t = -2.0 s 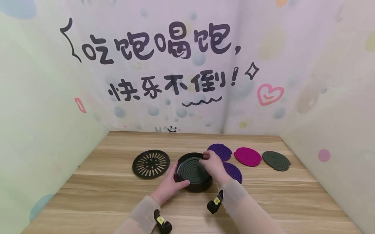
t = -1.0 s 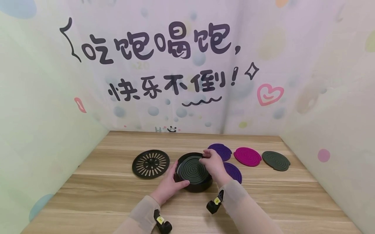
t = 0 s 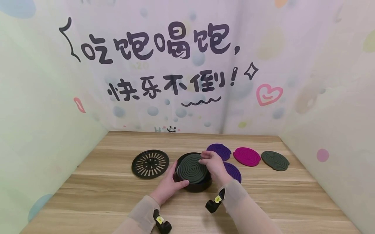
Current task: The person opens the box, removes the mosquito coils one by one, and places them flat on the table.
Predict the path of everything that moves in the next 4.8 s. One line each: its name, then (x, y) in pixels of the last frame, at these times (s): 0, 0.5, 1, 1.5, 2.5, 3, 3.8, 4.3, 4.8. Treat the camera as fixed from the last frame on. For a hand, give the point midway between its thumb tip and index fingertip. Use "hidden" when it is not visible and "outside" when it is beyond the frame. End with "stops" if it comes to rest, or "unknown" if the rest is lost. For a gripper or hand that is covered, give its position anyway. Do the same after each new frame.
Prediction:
dark green mosquito coil: (192, 168) (192, 168) (192, 169) (192, 168) (193, 166) (199, 161) (225, 160) (240, 165) (252, 171)
right hand: (200, 156) (199, 157) (198, 158) (196, 159) (200, 157) (206, 153) (232, 154) (247, 159) (257, 165)

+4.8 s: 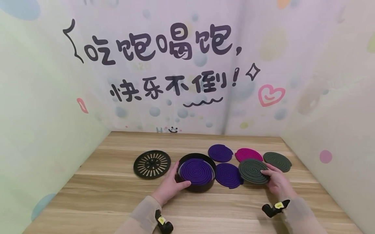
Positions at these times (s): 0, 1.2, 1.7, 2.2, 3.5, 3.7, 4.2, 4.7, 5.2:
dark green mosquito coil: (254, 172) (259, 178) (261, 180) stops
right hand: (259, 166) (265, 173) (266, 175) (268, 175) (272, 175) (272, 174) (274, 174) (275, 174) (258, 161)

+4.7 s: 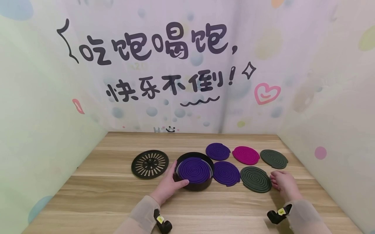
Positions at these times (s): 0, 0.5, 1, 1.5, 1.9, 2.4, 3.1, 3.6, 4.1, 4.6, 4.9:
right hand: (272, 171) (255, 159) (217, 151) (202, 152) (200, 155) stops

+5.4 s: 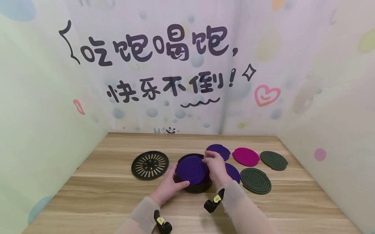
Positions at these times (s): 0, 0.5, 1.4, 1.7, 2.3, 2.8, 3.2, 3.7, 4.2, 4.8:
purple mosquito coil: (192, 170) (191, 169) (192, 170) (192, 169) (192, 170) (192, 169) (192, 169) (191, 169) (192, 168) (201, 163)
right hand: (204, 155) (205, 155) (202, 157) (202, 157) (199, 157) (198, 159) (197, 160) (197, 160) (198, 159) (209, 156)

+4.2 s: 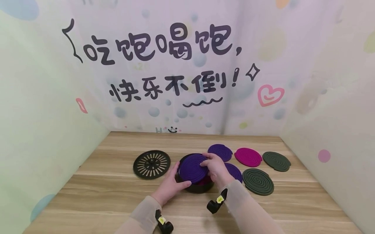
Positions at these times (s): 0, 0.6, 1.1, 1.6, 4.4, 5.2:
purple mosquito coil: (194, 168) (203, 163) (215, 160) (233, 162) hidden hidden
right hand: (200, 159) (211, 156) (223, 154) (242, 156) unknown

